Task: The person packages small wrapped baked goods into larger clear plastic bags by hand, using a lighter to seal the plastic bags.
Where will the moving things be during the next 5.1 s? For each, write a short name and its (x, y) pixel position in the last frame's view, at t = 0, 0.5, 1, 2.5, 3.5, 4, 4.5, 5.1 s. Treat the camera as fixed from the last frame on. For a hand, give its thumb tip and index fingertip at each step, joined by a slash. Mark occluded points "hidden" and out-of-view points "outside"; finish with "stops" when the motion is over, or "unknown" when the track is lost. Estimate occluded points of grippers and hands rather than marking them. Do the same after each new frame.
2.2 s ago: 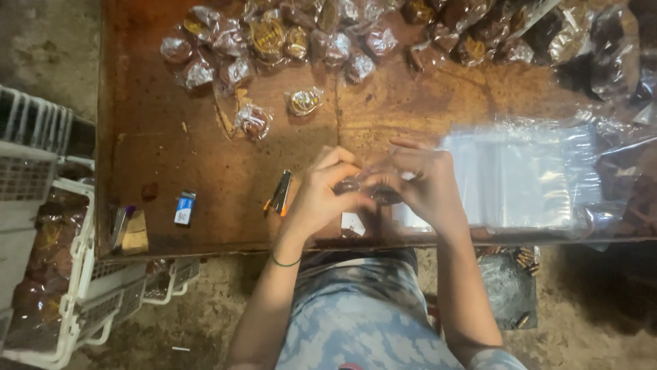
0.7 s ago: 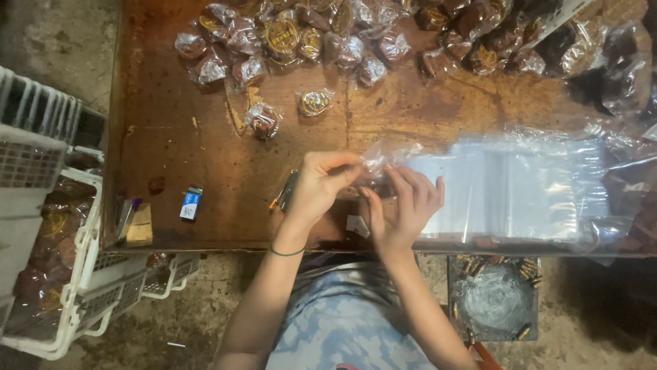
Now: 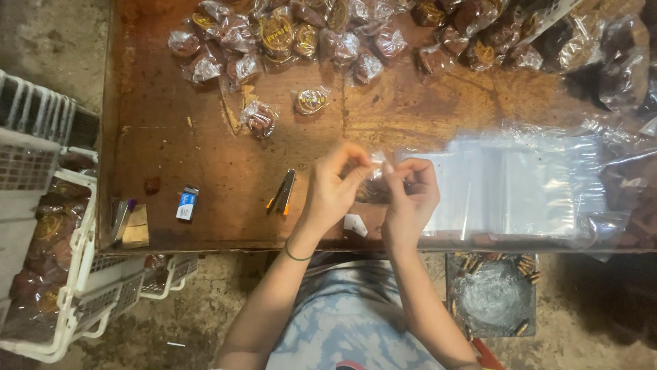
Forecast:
clear bag filled with brown cakes: (376, 187) (381, 196) (381, 195) (336, 203) (337, 198) (364, 201) hidden hidden
metal stapler with orange tips: (282, 192) (282, 192) (282, 192) (298, 184) (303, 184) (279, 180) (285, 193) (271, 178)
left hand: (376, 162)/(371, 161) (375, 175)/(374, 174) (380, 186)/(384, 172) (310, 172)/(303, 175) (298, 157)/(314, 178) (253, 151)/(276, 174) (273, 167)/(288, 191) (287, 170)/(266, 178)
right hand: (387, 161)/(398, 170) (373, 179)/(396, 161) (391, 159)/(392, 185) (329, 190)/(335, 193) (338, 196)/(343, 197) (358, 209)/(375, 188) unknown

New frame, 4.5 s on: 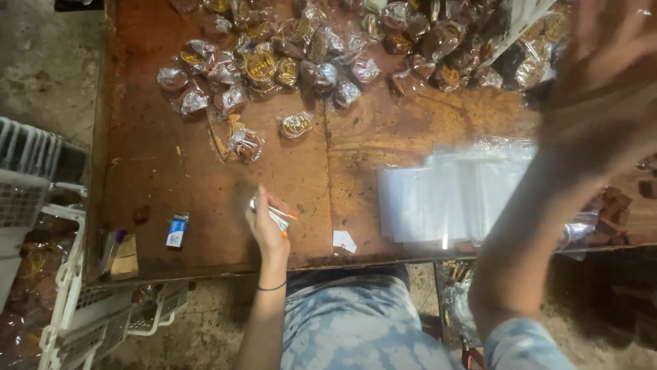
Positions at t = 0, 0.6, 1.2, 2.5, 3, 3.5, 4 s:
metal stapler with orange tips: (273, 214) (259, 201) (259, 207) (262, 213) stops
clear plastic bag: hidden hidden (431, 203) (390, 178) (392, 152) (385, 154) (385, 151)
wrapped round brown cake: (245, 145) (245, 145) (245, 145) (245, 145) (245, 145) (258, 173) (254, 172)
left hand: (261, 189)/(275, 211) (274, 192)/(255, 200) (277, 191)/(261, 201) (330, 196)/(323, 199) (286, 65)/(264, 37) (288, 140)/(264, 122) (248, 148)/(236, 135)

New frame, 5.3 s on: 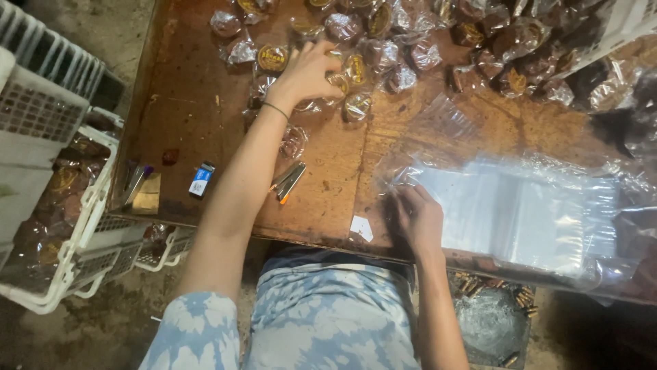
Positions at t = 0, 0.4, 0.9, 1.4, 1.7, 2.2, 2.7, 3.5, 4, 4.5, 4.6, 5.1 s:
clear plastic bag: (423, 146) (425, 145) (420, 157) (410, 148) (406, 145) (409, 129) (422, 132) (420, 134) (423, 132) (424, 131) (424, 133) (413, 139)
wrapped round cake with gold label: (335, 82) (340, 122) (371, 166) (386, 160) (390, 163) (392, 150) (401, 133) (401, 133) (401, 133) (401, 133) (401, 133) (395, 139)
wrapped round cake with gold label: (354, 69) (354, 69) (354, 69) (354, 69) (354, 69) (354, 69) (354, 69) (350, 64) (345, 114) (365, 184) (363, 172) (400, 164)
wrapped round cake with gold label: hidden (303, 67) (303, 67) (303, 67) (303, 67) (303, 67) (303, 67) (301, 67) (322, 79) stops
left hand: (342, 95)/(336, 84) (360, 139)/(346, 110) (382, 170)/(364, 154) (391, 157)/(368, 150) (387, 185)/(385, 145) (390, 185)/(397, 148) (386, 183)/(397, 127) (364, 77)/(344, 52) (346, 138)/(357, 125) (375, 198)/(364, 160) (377, 180)/(362, 153) (410, 169)/(388, 121)
right hand: (394, 194)/(392, 192) (397, 189)/(392, 174) (401, 177)/(398, 174) (392, 191)/(392, 179) (402, 197)/(416, 185) (399, 194)/(409, 160) (400, 201)/(406, 187) (395, 204)/(397, 193) (396, 189)/(405, 168) (381, 175)/(383, 173) (376, 179)/(377, 179) (427, 138)/(403, 128)

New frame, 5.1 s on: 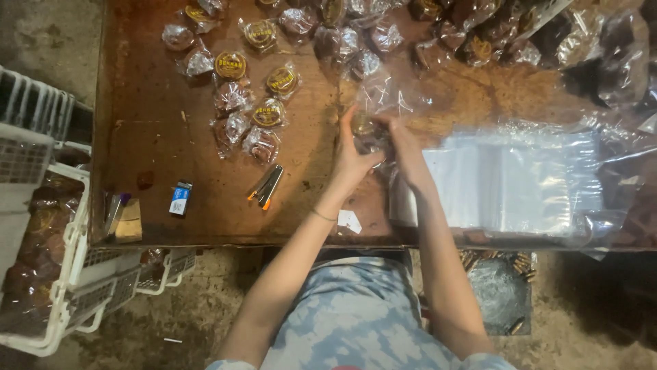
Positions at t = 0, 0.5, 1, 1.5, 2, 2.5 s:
clear plastic bag: (382, 123) (369, 119) (372, 120) (379, 115) (388, 137) (391, 134)
wrapped round cake with gold label: (364, 125) (356, 131) (358, 118) (358, 118) (390, 91) (395, 84)
wrapped round cake with gold label: (374, 150) (383, 142) (389, 136) (389, 136) (418, 104) (422, 103)
left hand: (385, 153)/(356, 108) (382, 144)/(353, 117) (367, 158)/(351, 146) (370, 175)/(379, 158) (415, 138)/(409, 127) (410, 149)/(410, 132)
right hand: (392, 120)/(369, 114) (388, 169)/(397, 169) (386, 189)/(391, 199) (387, 193)/(393, 202) (374, 216)/(381, 218) (381, 207)/(387, 211)

